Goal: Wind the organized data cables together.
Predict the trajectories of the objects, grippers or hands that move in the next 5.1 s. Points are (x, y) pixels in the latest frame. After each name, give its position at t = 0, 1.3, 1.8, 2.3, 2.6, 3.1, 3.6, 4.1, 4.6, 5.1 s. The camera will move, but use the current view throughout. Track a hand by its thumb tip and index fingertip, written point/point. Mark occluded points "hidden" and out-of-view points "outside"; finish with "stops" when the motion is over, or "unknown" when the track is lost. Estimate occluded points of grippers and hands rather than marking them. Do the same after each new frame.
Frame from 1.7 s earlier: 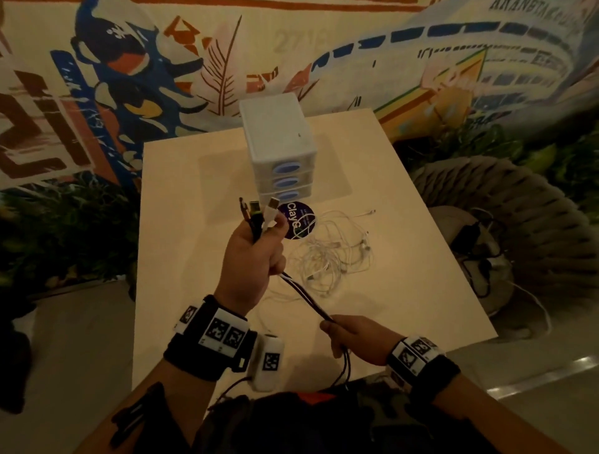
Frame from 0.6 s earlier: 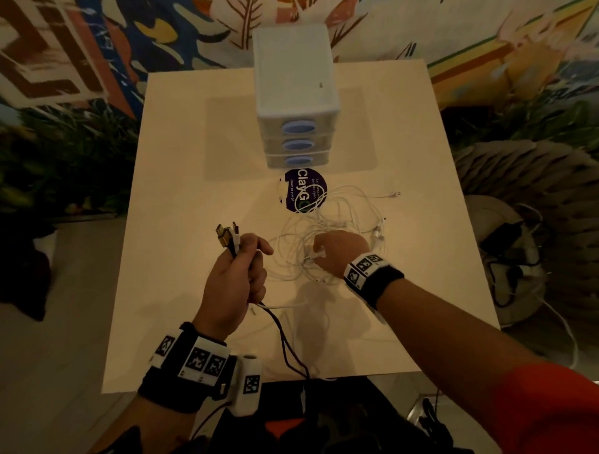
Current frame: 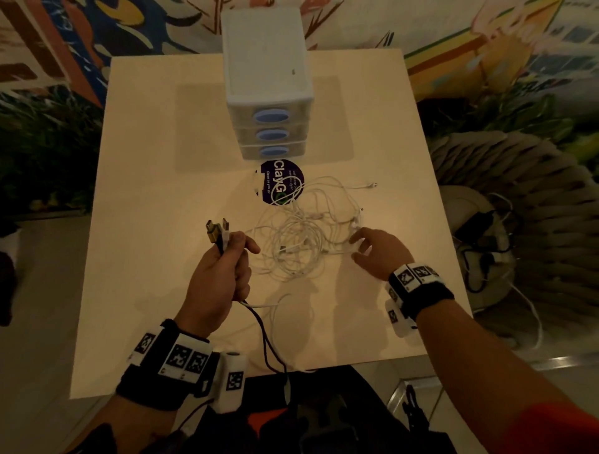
bundle of black and white data cables: (234, 281) (307, 274) (304, 280) (297, 289) (290, 293) (282, 271) (284, 274) (275, 264) (270, 261) (264, 258)
white USB cable: hidden (368, 228) (320, 300) (333, 238) (339, 212) (351, 205) (357, 200) (377, 194) (386, 196) (391, 203)
left hand: (237, 235)/(254, 252) (324, 221)/(342, 213) (330, 236)/(339, 249) (331, 253)/(329, 276) (322, 255)/(325, 277) (310, 236)/(302, 217) (302, 249)/(295, 239) (290, 229)/(290, 228) (278, 233)/(282, 228) (268, 223)/(272, 219)
right hand: (353, 256)/(351, 245) (377, 221)/(379, 220) (327, 295)/(326, 288) (348, 207)/(354, 166) (322, 198)/(318, 202) (326, 193)/(321, 195) (340, 190)/(335, 191) (365, 183)/(359, 182) (377, 187)/(371, 183) (388, 196)/(381, 198)

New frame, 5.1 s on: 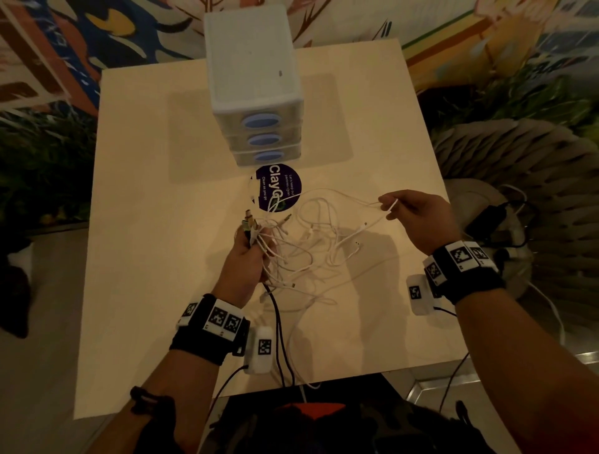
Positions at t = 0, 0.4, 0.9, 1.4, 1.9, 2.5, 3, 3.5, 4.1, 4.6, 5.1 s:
bundle of black and white data cables: (260, 270) (263, 274) (251, 285) (246, 310) (283, 329) (296, 331) (300, 320) (278, 315) (262, 303) (263, 304) (260, 298)
white USB cable: (391, 206) (385, 212) (392, 241) (387, 233) (378, 237) (383, 249) (357, 254) (401, 237) (335, 220) (297, 242) (300, 232)
tangle of white cables: (298, 245) (299, 242) (292, 240) (292, 240) (292, 240) (292, 240) (292, 240) (292, 240) (292, 240) (287, 236) (283, 234)
left hand: (263, 233)/(267, 229) (271, 234)/(273, 219) (247, 239)/(263, 242) (247, 261)/(260, 271) (331, 311)/(322, 312) (344, 325)/(332, 317) (334, 282)/(335, 303) (285, 266)/(301, 283) (265, 260)/(274, 260) (287, 262)/(288, 267) (267, 253)/(276, 264)
right hand: (389, 199)/(381, 201) (382, 207)/(375, 222) (368, 245)/(371, 240) (388, 226)/(370, 215) (369, 218)/(362, 207) (363, 227)/(356, 205) (333, 262)/(334, 286) (392, 202)/(377, 218) (326, 226)/(326, 232) (294, 245)/(298, 246) (298, 241)/(299, 239)

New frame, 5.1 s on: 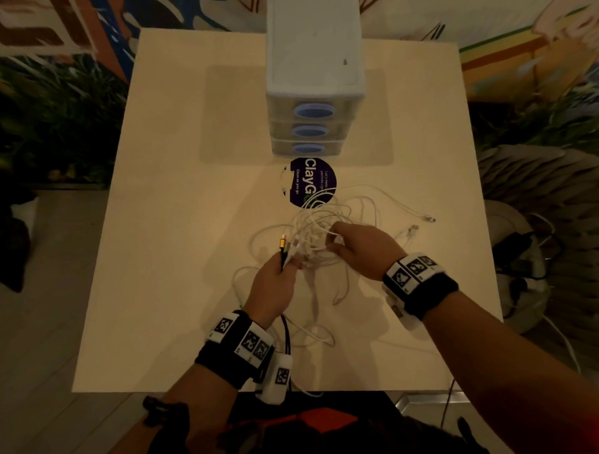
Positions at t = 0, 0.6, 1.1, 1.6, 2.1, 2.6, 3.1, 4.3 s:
bundle of black and white data cables: (282, 297) (283, 296) (282, 299) (281, 297) (276, 294) (286, 293) (305, 305) (302, 301)
white USB cable: (332, 234) (339, 248) (326, 241) (324, 235) (351, 218) (329, 247) (333, 230) (348, 228)
tangle of white cables: (316, 234) (325, 235) (320, 236) (317, 234) (326, 241) (327, 239) (322, 251) (319, 246)
left hand: (295, 251)/(302, 263) (291, 249)/(299, 262) (291, 251)/(299, 266) (287, 251)/(296, 265) (280, 247)/(283, 252) (292, 232)/(314, 255) (336, 272)/(345, 277) (334, 267)/(342, 262)
right hand: (329, 243)/(330, 241) (335, 251)/(334, 252) (321, 245)/(323, 247) (316, 242)/(315, 243) (346, 233)/(341, 236) (327, 251)/(328, 266) (327, 220)/(324, 247) (330, 227)/(335, 251)

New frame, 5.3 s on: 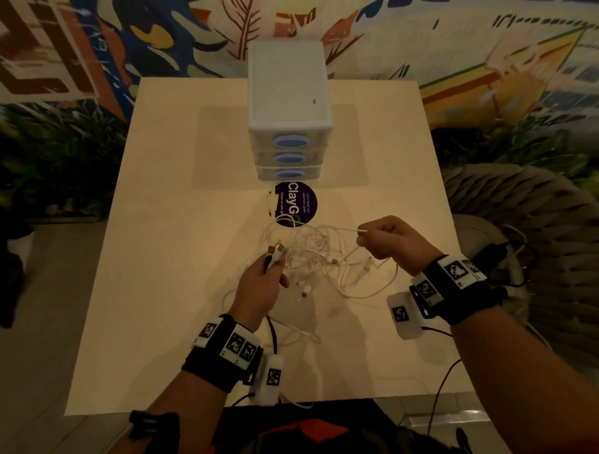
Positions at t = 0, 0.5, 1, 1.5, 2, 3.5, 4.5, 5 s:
bundle of black and white data cables: (268, 300) (266, 301) (285, 303) (296, 292) (295, 289) (297, 286) (299, 286) (293, 291)
white USB cable: (360, 231) (346, 239) (365, 216) (364, 243) (384, 182) (416, 193) (350, 201) (408, 160)
tangle of white cables: (309, 255) (310, 253) (323, 258) (323, 267) (318, 268) (319, 269) (327, 264) (332, 263)
left hand: (282, 248)/(289, 265) (273, 253)/(281, 265) (317, 261)/(303, 228) (319, 251)/(330, 238) (328, 243)/(332, 232) (323, 244)/(331, 245) (323, 244)/(332, 242) (316, 251)/(326, 246)
right hand: (357, 237)/(379, 249) (350, 230)/(347, 247) (370, 199)/(377, 235) (341, 270)/(332, 242) (348, 201)/(331, 227) (350, 195)/(339, 203) (341, 202)/(329, 220) (405, 156)/(383, 177)

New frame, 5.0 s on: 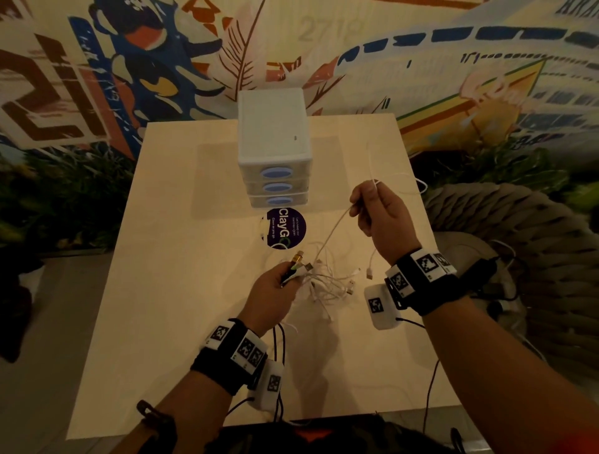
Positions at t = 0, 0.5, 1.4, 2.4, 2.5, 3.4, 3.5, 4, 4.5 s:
bundle of black and white data cables: (281, 307) (276, 304) (237, 351) (259, 362) (270, 361) (251, 317) (244, 313) (268, 351) (247, 366)
white USB cable: (373, 185) (381, 181) (286, 322) (339, 331) (323, 330) (336, 320) (359, 314) (434, 253) (424, 275)
left hand: (301, 270)/(310, 264) (283, 257)/(296, 267) (252, 295)/(267, 318) (288, 312)/(306, 316) (297, 312)/(314, 309) (257, 268)/(267, 284) (249, 266)/(258, 280) (312, 315)/(315, 332) (298, 323)/(296, 356)
right hand: (370, 182)/(352, 200) (378, 178)/(359, 200) (275, 331)/(270, 347) (344, 286)/(335, 301) (326, 292)/(320, 307) (346, 325)/(353, 347) (375, 319)/(377, 340) (473, 258)/(473, 262) (498, 227)/(449, 262)

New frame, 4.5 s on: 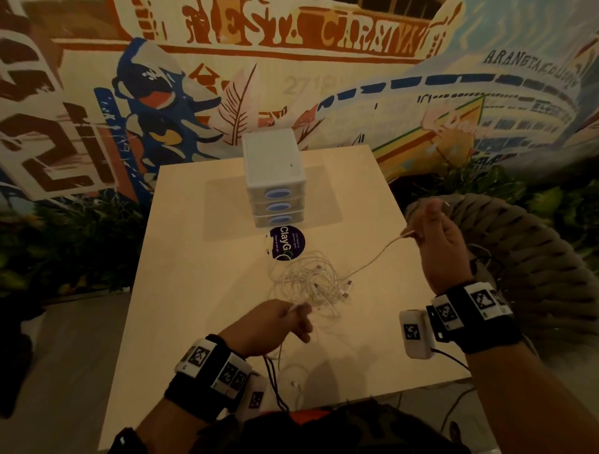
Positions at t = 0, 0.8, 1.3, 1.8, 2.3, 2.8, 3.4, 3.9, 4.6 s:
bundle of black and white data cables: (271, 341) (268, 326) (275, 314) (223, 301) (236, 292) (240, 310) (277, 331) (257, 321) (246, 321)
white USB cable: (398, 239) (383, 324) (307, 323) (368, 310) (361, 385) (333, 400) (290, 399) (279, 367) (272, 365)
left hand: (310, 301)/(311, 331) (285, 266)/(281, 304) (291, 267)/(289, 285) (227, 263)/(218, 276) (236, 248)/(252, 250) (238, 255)/(249, 274) (283, 283)/(291, 308) (265, 277)/(264, 304) (253, 272)/(258, 292)
right hand: (437, 197)/(414, 228) (366, 248)/(355, 269) (300, 284)/(295, 301) (397, 303)/(392, 308) (361, 382)/(386, 403) (369, 425)/(380, 446) (265, 346)/(265, 336) (285, 381)/(296, 409) (338, 328)/(342, 328)

